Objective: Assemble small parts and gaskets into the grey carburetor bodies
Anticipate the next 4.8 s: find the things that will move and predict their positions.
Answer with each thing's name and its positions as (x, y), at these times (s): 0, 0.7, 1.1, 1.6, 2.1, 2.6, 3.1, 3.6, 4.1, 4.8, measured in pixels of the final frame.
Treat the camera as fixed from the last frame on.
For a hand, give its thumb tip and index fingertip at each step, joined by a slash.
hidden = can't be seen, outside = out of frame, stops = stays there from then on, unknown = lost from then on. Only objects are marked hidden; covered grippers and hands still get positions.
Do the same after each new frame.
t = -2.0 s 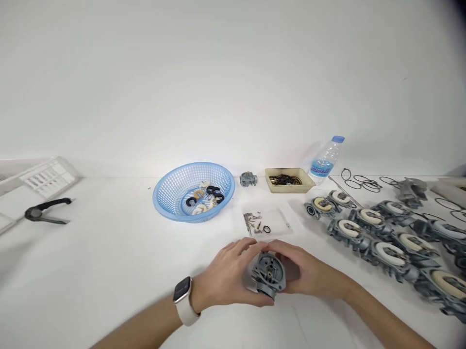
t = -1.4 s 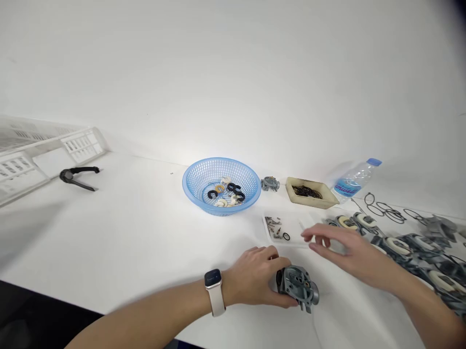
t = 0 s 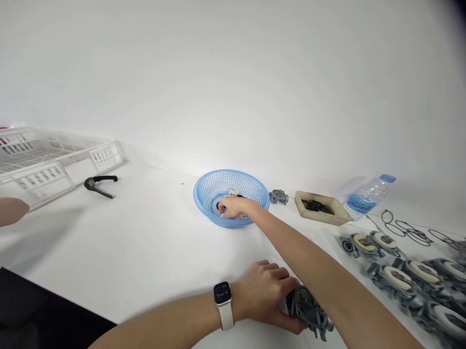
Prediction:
grey carburetor body: (309, 310) (308, 310) (310, 310) (300, 303) (305, 302) (308, 301) (306, 303) stops
white horseshoe-shaped float: hidden (224, 212) (257, 211) (309, 286) (304, 296) (309, 297) (302, 297) stops
left hand: (308, 337)/(303, 289) (309, 336)/(298, 292) (313, 343)/(295, 291) (303, 330)/(287, 288) (301, 324)/(289, 290) (308, 332)/(300, 283) (305, 314)/(308, 283) (310, 319)/(305, 285) stops
right hand: (223, 219)/(223, 215) (222, 219)/(221, 214) (255, 209)/(250, 207) (318, 289)/(304, 284) (314, 317)/(308, 295) (323, 322)/(307, 286) (300, 245)/(290, 243) (283, 241)/(277, 237) (279, 238)/(272, 231) (283, 244)/(273, 236)

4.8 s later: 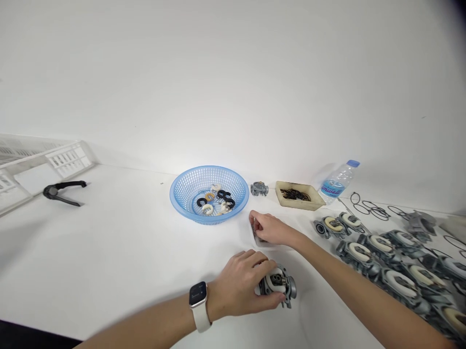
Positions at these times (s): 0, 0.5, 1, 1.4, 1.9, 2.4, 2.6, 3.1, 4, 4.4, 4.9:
thin metal hinge pin: hidden hidden hidden hidden (284, 245) (287, 269) (288, 269) (289, 268) (286, 270) (291, 269) (288, 273)
left hand: (283, 300)/(279, 271) (280, 296)/(280, 271) (280, 296)/(281, 269) (281, 298)/(280, 271) (280, 296)/(280, 271) (278, 292)/(284, 269) stops
right hand: (262, 233)/(253, 227) (266, 220)/(263, 215) (268, 232)/(261, 227) (260, 235)/(250, 225) (287, 248)/(284, 246) (289, 272)/(286, 267) (288, 272)/(287, 270) (289, 270)/(287, 267) (285, 269)/(281, 269) (299, 277)/(290, 267) (299, 287)/(288, 276)

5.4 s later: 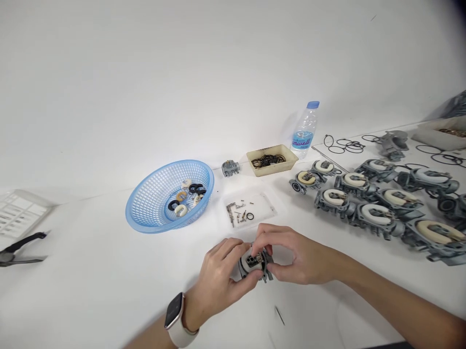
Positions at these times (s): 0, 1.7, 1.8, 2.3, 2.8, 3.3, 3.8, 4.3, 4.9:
thin metal hinge pin: (280, 315) hidden (278, 277) (254, 243) (250, 246) (251, 245) (253, 246) (255, 247) (256, 254)
right hand: (272, 266)/(253, 260) (296, 337)/(289, 332) (279, 287)/(280, 285) (254, 241)/(259, 239) (250, 243)/(256, 242) (255, 248)/(250, 244) (259, 259)/(252, 242) (258, 247)/(255, 244) (268, 263)/(256, 249)

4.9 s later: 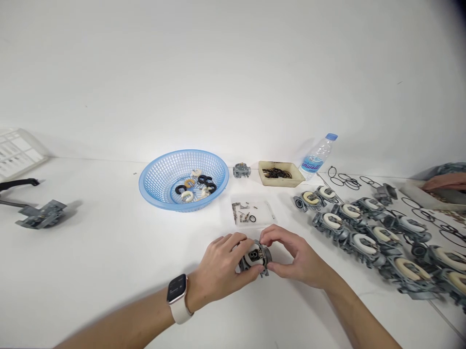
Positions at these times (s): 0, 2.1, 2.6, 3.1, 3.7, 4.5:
grey carburetor body: (256, 259) (373, 287) (363, 185) hidden hidden hidden
white horseshoe-shaped float: (253, 256) (370, 284) hidden hidden hidden hidden
grey carburetor body: (42, 215) hidden hidden (159, 225) (243, 259) (252, 258)
right hand: (270, 262)/(263, 246) (372, 295)/(359, 264) (354, 179)/(356, 178) (352, 169)/(360, 168) (256, 277)/(244, 237) (259, 246)/(247, 225)

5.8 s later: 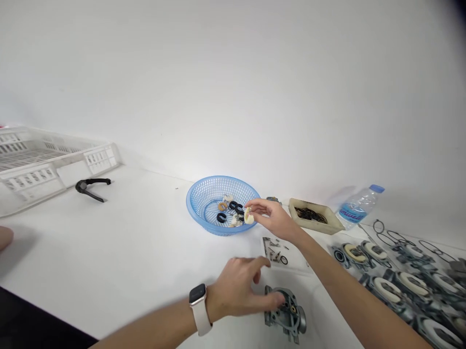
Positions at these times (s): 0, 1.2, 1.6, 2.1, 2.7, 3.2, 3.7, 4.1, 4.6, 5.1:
cream horseshoe-shaped float: (249, 215) (278, 307) (281, 307) (279, 306) (281, 305) (281, 306) stops
thin metal hinge pin: hidden hidden hidden hidden hidden hidden (281, 254) (306, 292) (294, 292) (292, 292)
left hand: (284, 302)/(272, 267) (292, 329)/(292, 297) (299, 334)/(292, 298) (293, 327)/(288, 298) (288, 325)/(294, 300) (286, 321)/(294, 299) (285, 320)/(294, 299) (284, 320)/(294, 298) (291, 328)/(297, 301) (290, 326)/(295, 299)
right hand: (250, 213)/(244, 208) (315, 268)/(310, 262) (298, 272)/(292, 265) (301, 264)/(295, 260) (267, 244)/(269, 242) (264, 247)/(264, 239) (286, 258)/(285, 258) (311, 292)/(305, 288) (298, 293)/(294, 290) (294, 291)/(292, 290)

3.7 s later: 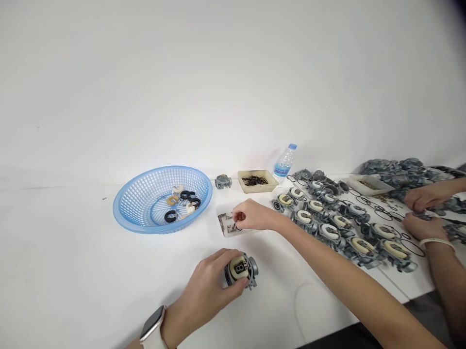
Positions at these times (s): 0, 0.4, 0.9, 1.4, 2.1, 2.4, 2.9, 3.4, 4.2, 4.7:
thin metal hinge pin: (234, 224) (254, 247) (246, 251) (244, 253) (247, 258) (247, 261) stops
right hand: (239, 225)/(238, 226) (258, 245)/(253, 244) (248, 251)/(246, 250) (246, 251)/(244, 251) (255, 270)/(244, 256) (257, 275)/(248, 256) (255, 271)/(250, 262) (255, 271)/(249, 265) (258, 274)/(248, 268) (256, 269)/(244, 264)

